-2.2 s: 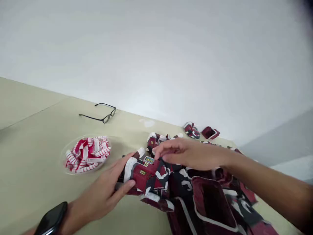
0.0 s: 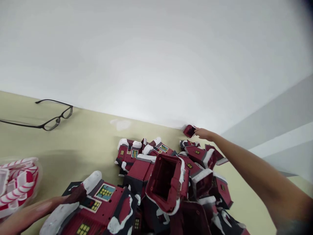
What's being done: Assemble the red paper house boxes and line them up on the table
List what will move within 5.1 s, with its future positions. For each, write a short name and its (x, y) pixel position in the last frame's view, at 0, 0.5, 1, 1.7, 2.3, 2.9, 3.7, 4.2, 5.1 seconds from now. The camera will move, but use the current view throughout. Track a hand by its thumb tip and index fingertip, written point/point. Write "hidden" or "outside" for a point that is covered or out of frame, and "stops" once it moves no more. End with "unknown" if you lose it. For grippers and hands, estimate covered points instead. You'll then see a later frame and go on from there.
red paper house with snowy roof: hidden (215, 117) hidden hidden outside (132, 217) (144, 197) (132, 202) (121, 198)

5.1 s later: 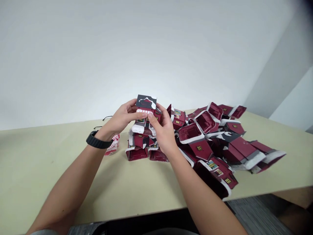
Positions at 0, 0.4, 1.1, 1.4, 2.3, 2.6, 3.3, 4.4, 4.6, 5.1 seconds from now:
red paper house with snowy roof: (140, 140) (140, 140) (140, 140) (140, 140) (132, 125) (138, 124) (142, 124) (141, 124) (137, 126) (132, 131)
red paper house with snowy roof: (146, 114) (138, 118) (90, 134) outside outside outside outside outside hidden hidden
red and white striped awning piece: (144, 112) (137, 117) hidden hidden hidden hidden hidden hidden hidden hidden
red and white striped awning piece: hidden hidden hidden hidden hidden hidden hidden (97, 142) (96, 130) (124, 130)
left hand: (149, 113)/(150, 106) (143, 122)/(137, 109) unknown
right hand: (149, 114)/(154, 103) (144, 119)/(145, 104) (156, 115)/(150, 111) (156, 115)/(151, 112) (142, 123)/(147, 115) (135, 127)/(140, 118) (141, 122)/(143, 120) (140, 124)/(142, 119) (134, 133)/(141, 120) (126, 145)/(138, 119)

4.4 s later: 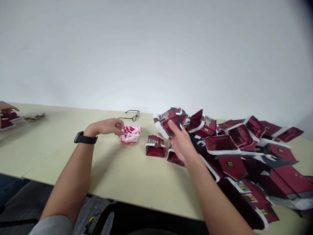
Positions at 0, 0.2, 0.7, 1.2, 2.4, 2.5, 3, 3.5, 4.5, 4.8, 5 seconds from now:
red paper house with snowy roof: (170, 122) (167, 122) (160, 126) (160, 127) (157, 130) (158, 131) (122, 157) (51, 123) stops
red paper house with snowy roof: (203, 124) (203, 124) (203, 124) (203, 124) (203, 124) (203, 124) (203, 124) (203, 124) (161, 116) (165, 118) (166, 119)
red and white striped awning piece: (123, 129) (126, 118) (151, 124) (151, 125) (149, 129) (149, 130) hidden hidden hidden hidden hidden
left hand: (124, 134)/(120, 131) (129, 124)/(127, 121) (153, 122)/(151, 123) (154, 122)/(151, 129) (151, 126)/(149, 118) (151, 128)/(150, 119) (130, 155)/(124, 139) (85, 113)/(65, 97) (157, 127)/(157, 106) (140, 127)/(139, 125) (138, 130)/(135, 133)
right hand: (169, 121)/(169, 117) (161, 129)/(167, 118) (151, 139)/(165, 116) (150, 139)/(164, 116) (149, 144)/(155, 117) (149, 147)/(154, 117) (134, 159)/(139, 126) (149, 137)/(144, 131) (174, 118)/(170, 117) (165, 122)/(170, 121) (167, 122)/(171, 121)

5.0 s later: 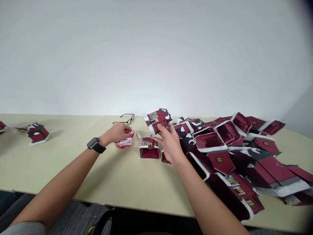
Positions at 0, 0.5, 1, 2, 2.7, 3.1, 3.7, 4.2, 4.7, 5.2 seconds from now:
red paper house with snowy roof: (158, 121) (157, 122) (156, 123) (151, 126) (151, 125) (156, 123) (156, 123) (121, 163) (68, 128) (68, 128)
red and white striped awning piece: (129, 131) (130, 118) (153, 117) (155, 118) (154, 122) (159, 122) (156, 120) (110, 163) hidden hidden
left hand: (132, 134)/(130, 137) (133, 120)/(130, 123) (154, 116)/(154, 117) (154, 119)/(156, 119) (152, 121)/(153, 121) (159, 118)/(161, 113) (157, 119)/(157, 115) (110, 165)/(115, 144) (54, 139)/(52, 134) (139, 129)/(139, 130)
right hand: (157, 125)/(162, 124) (157, 126)/(162, 123) (155, 125)/(161, 120) (153, 127)/(155, 123) (154, 126)/(156, 120) (160, 121)/(161, 118) (157, 122)/(160, 115) (165, 119)/(161, 115) (165, 121)/(163, 118) (161, 124)/(161, 121)

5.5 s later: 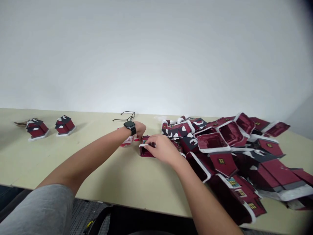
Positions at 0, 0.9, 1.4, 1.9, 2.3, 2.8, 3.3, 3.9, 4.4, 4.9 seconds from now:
red paper house with snowy roof: (148, 148) (155, 121) (159, 121) (166, 119) (165, 120) (167, 118) (169, 117) (169, 117) (167, 118) (166, 115)
red and white striped awning piece: hidden hidden hidden (159, 106) (159, 107) (160, 114) (159, 110) (161, 115) (159, 113) (158, 110)
left hand: (138, 139)/(139, 135) (157, 108)/(147, 118) (156, 103)/(155, 114) (163, 107)/(166, 107) (158, 107)/(157, 115) (163, 109)/(161, 112) (162, 109)/(157, 113) (164, 111)/(157, 118) (161, 110)/(156, 115) (162, 108)/(157, 116)
right hand: (145, 144)/(144, 146) (159, 132)/(151, 127) (172, 115)/(155, 115) (179, 113)/(168, 112) (176, 114)/(166, 114) (173, 116)/(173, 113) (167, 121)/(177, 108) (167, 120)/(176, 107) (167, 121)/(173, 109) (166, 119)/(173, 106)

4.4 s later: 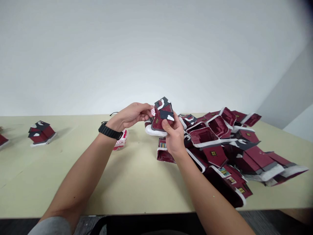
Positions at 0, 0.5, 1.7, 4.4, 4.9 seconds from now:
red paper house with snowy roof: (209, 146) (209, 146) (209, 146) (194, 116) (161, 119)
red paper house with snowy roof: (161, 117) (161, 113) (161, 120) hidden outside
red and white striped awning piece: (153, 112) (153, 109) (153, 118) hidden hidden
left hand: (155, 109)/(150, 115) (156, 106)/(151, 115) (152, 123)/(148, 122) (179, 107)/(172, 116) (141, 111)/(143, 115)
right hand: (162, 119)/(167, 107) (161, 117)/(166, 104) (155, 128)/(165, 111) (155, 131)/(150, 124) (154, 124)/(164, 116)

